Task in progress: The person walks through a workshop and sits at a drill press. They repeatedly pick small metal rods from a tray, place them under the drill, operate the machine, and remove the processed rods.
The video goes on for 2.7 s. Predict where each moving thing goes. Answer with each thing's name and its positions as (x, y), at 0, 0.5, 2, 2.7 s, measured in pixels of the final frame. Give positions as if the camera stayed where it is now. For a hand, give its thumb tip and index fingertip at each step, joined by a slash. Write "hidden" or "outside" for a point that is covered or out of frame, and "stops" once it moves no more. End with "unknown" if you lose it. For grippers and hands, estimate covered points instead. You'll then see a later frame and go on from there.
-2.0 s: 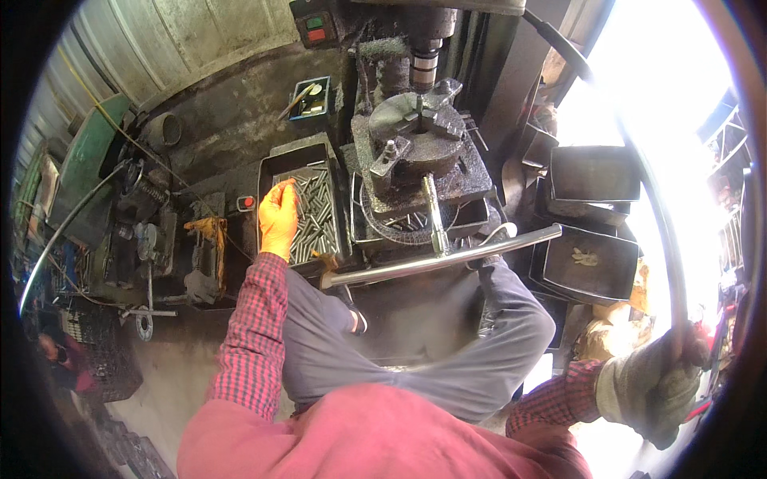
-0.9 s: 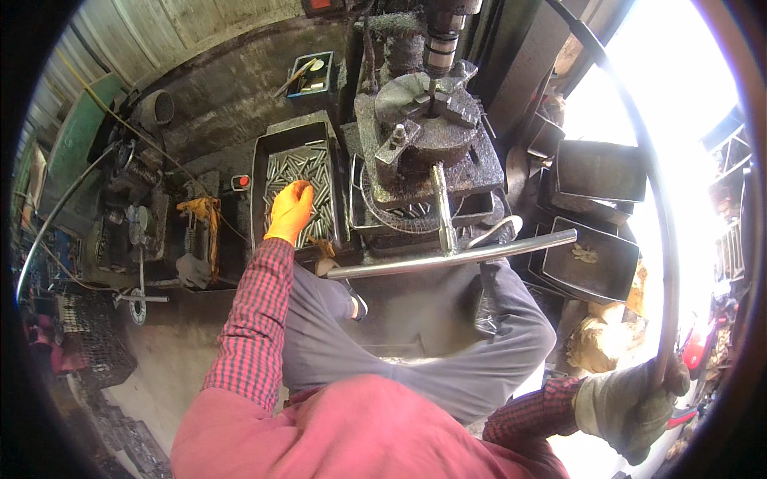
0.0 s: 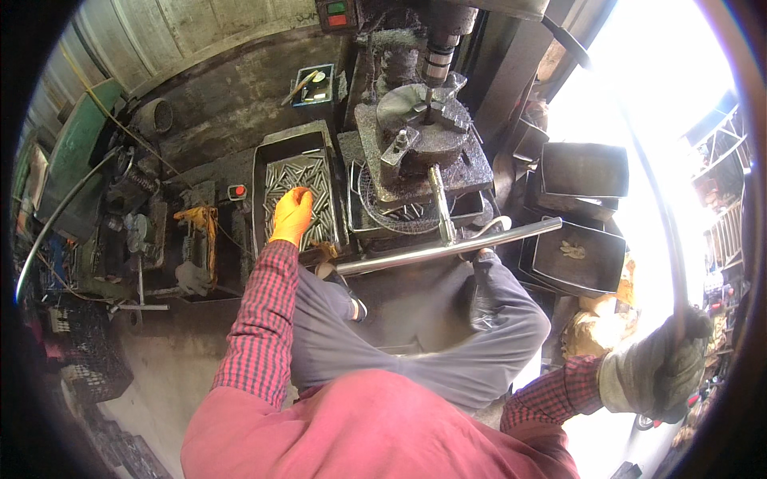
long steel drill press feed lever: (642, 156) (646, 156) (676, 148) (689, 131)
left hand: (308, 193)/(308, 190) (309, 193)/(309, 190) (306, 188)/(305, 183) (387, 273)/(381, 264)

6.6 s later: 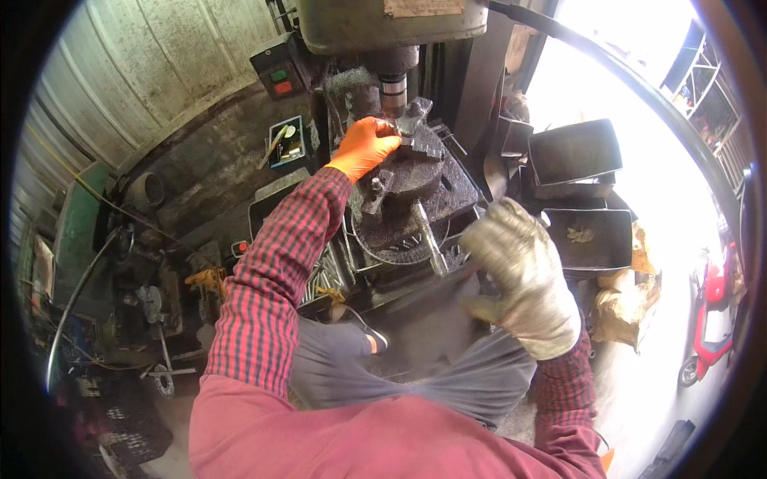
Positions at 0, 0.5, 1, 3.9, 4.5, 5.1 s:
long steel drill press feed lever: (665, 114) (665, 114) (665, 114) hidden (611, 169) (605, 174)
small oil brush: (273, 146) (273, 146) (288, 140) (276, 146) stops
left hand: (400, 141)/(397, 136) (265, 162)/(253, 153) (270, 159)/(274, 153) (275, 254)/(277, 256) stops
right hand: (469, 305)/(467, 245) (487, 246)/(486, 245) (489, 245)/(490, 243) unknown

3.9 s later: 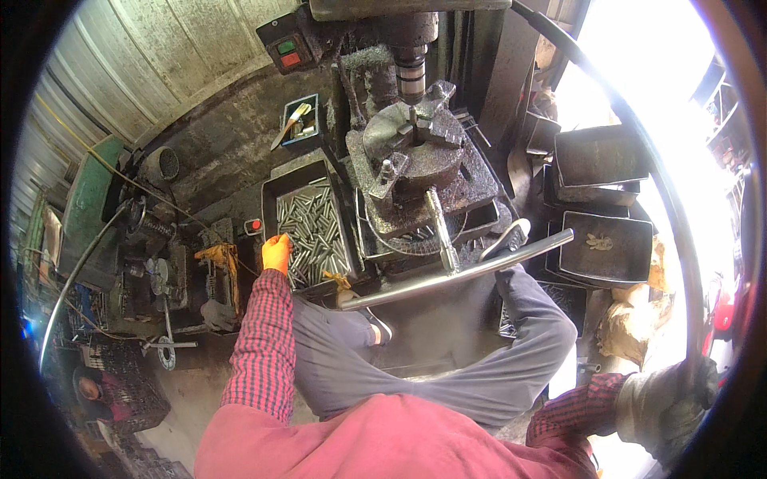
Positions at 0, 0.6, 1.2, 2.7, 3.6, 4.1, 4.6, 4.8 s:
long steel drill press feed lever: hidden (645, 173) (640, 179) (698, 263) (694, 152) (705, 149) (661, 62) (661, 62)
left hand: (285, 234)/(288, 236) (288, 233)/(290, 235) (286, 233)/(289, 235) (279, 221)/(281, 229) (287, 230)/(289, 231) (315, 220)/(317, 212) (411, 298)/(407, 274) (420, 294)/(415, 290)

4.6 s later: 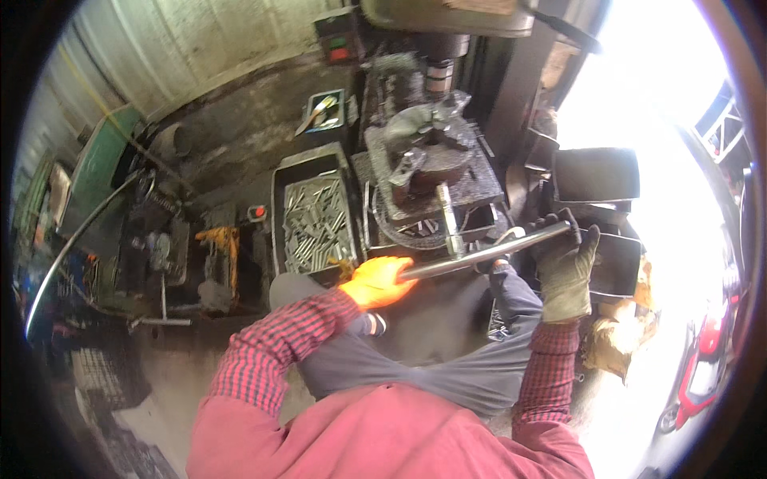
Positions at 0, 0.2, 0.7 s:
steel T-handle chuck wrench: (460, 260) (459, 262) (440, 250)
left hand: (413, 285)/(411, 263) (420, 283)/(416, 280) (320, 213)/(313, 218)
right hand: (601, 226)/(564, 211) (581, 211)/(544, 206) (568, 209)/(520, 206)

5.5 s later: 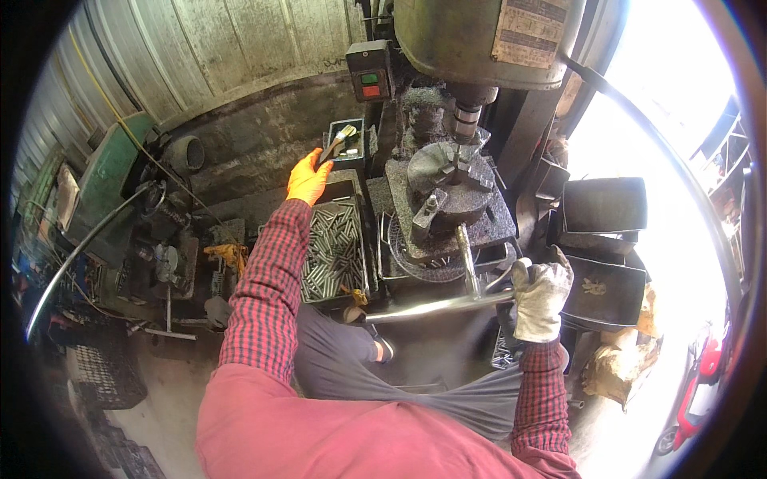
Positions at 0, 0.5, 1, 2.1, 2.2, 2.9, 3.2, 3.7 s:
long steel drill press feed lever: (686, 174) (686, 174) (686, 174) (730, 279) (729, 299) (660, 301) (679, 310) (616, 298)
small oil brush: (333, 145) (334, 150) (356, 164) (345, 136) (337, 137) stops
left hand: (326, 159)/(315, 148) (320, 147)/(318, 144) (327, 167)/(332, 165) (319, 150)/(317, 143) (315, 151)/(309, 146) (282, 223)/(274, 223) (286, 233)/(279, 233) (290, 238)/(290, 242)

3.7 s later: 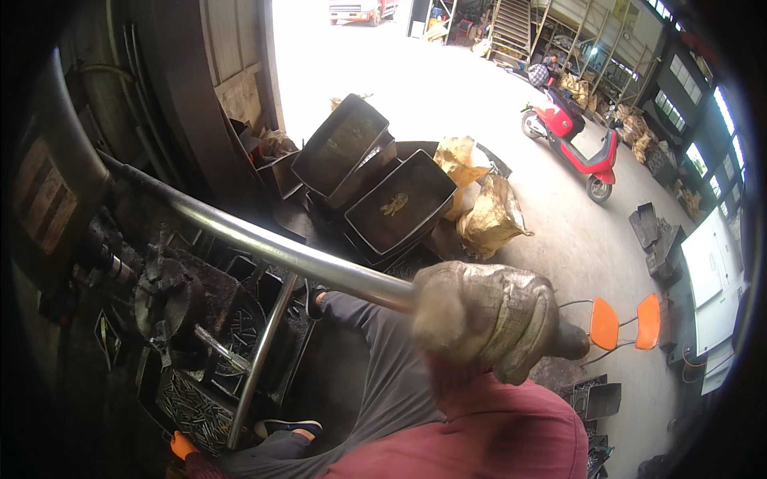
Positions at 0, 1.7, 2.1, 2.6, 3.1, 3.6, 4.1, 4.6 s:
long steel drill press feed lever: (318, 266) (186, 261) (207, 243) (249, 197) (220, 210) (196, 215) (185, 206) (147, 205)
left hand: (173, 426)/(177, 428) (182, 422)/(183, 425) (182, 423)/(182, 425) (182, 422)/(182, 425) (182, 422)/(182, 424) (182, 422)/(182, 425) (164, 425)/(159, 426) (250, 418)/(227, 396)
right hand: (324, 237)/(331, 248) (552, 267)/(522, 298) (527, 210)/(519, 248) (531, 195)/(537, 224) (514, 183)/(541, 200) (535, 160)/(559, 183) (573, 141)/(590, 169) (585, 156)/(535, 141)

